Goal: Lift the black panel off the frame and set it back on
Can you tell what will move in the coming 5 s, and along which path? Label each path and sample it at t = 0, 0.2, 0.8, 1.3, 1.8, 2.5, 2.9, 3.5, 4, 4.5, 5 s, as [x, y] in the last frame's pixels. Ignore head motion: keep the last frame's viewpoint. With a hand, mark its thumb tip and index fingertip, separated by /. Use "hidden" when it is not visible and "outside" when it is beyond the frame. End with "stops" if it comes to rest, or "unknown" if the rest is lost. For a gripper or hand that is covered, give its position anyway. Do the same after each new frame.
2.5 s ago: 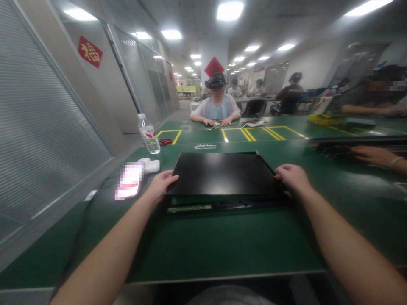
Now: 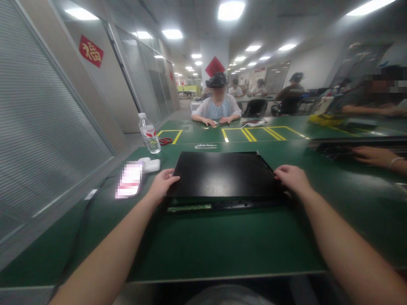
left hand: [182, 178]/[177, 172] [182, 178]/[177, 172] [180, 175]/[177, 172] [180, 182]/[178, 182] [180, 182]/[179, 182] [180, 184]/[178, 179] [180, 183]/[179, 180] [176, 183]/[176, 176] [172, 184]/[170, 188] [170, 180]/[168, 182] [175, 172]/[169, 170]

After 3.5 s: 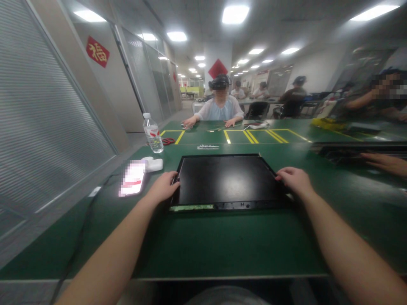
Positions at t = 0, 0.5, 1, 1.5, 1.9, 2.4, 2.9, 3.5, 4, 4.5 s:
flat black panel: [226, 178] [227, 178] [226, 176] [225, 174] [225, 174] [226, 174] [226, 175] [225, 171] [224, 166] [230, 162]
left hand: [178, 183]/[179, 176] [174, 183]/[173, 187] [173, 179]/[171, 181] [178, 171]/[172, 169] [182, 172]/[175, 167] [181, 178]/[183, 170] [177, 179]/[181, 172] [183, 172]/[180, 168] [183, 168]/[180, 163] [180, 167]/[177, 162]
right hand: [279, 174]/[277, 176] [278, 180]/[277, 178] [277, 180]/[277, 177] [277, 180]/[278, 177] [277, 180]/[278, 177] [279, 181]/[277, 178] [279, 183]/[277, 178] [277, 179]/[274, 173] [277, 173]/[274, 174] unknown

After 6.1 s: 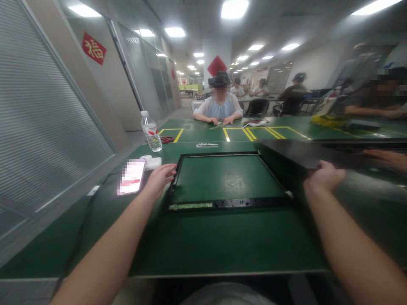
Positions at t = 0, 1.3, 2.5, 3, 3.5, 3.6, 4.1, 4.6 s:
flat black panel: [302, 158] [303, 161] [257, 152] [234, 158] [224, 161] [223, 161] [217, 162] [219, 166]
left hand: [176, 168]/[175, 166] [180, 174]/[180, 171] [177, 168]/[176, 167] [171, 165]/[172, 164] [170, 166]/[171, 159] [170, 165]/[171, 159] [170, 167]/[170, 161] [171, 172]/[169, 166]
right hand: [318, 164]/[332, 164] [311, 175]/[326, 176] [295, 162]/[299, 157] [285, 163]/[283, 158] [276, 168]/[268, 167] [276, 167]/[271, 168] [278, 167]/[275, 164] [278, 168]/[275, 166]

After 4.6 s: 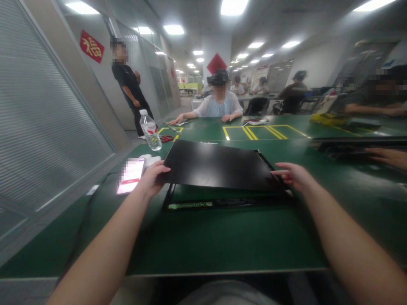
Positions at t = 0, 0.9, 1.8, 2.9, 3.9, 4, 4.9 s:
flat black panel: [218, 165] [218, 165] [223, 168] stops
left hand: [171, 171]/[168, 165] [171, 170]/[169, 165] [179, 175]/[176, 169] stops
right hand: [278, 166]/[274, 164] [278, 166]/[276, 165] [278, 168]/[279, 167] [278, 172]/[275, 173] stops

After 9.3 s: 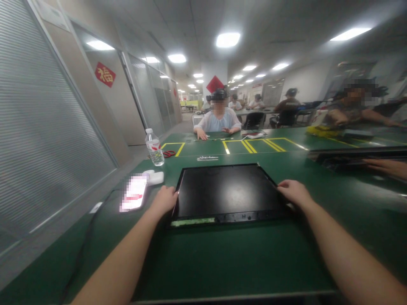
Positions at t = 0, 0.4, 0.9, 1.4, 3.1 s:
left hand: [177, 192]/[175, 197] [176, 187]/[173, 189] [177, 186]/[175, 183] [182, 185]/[179, 180] [187, 186]/[184, 178]

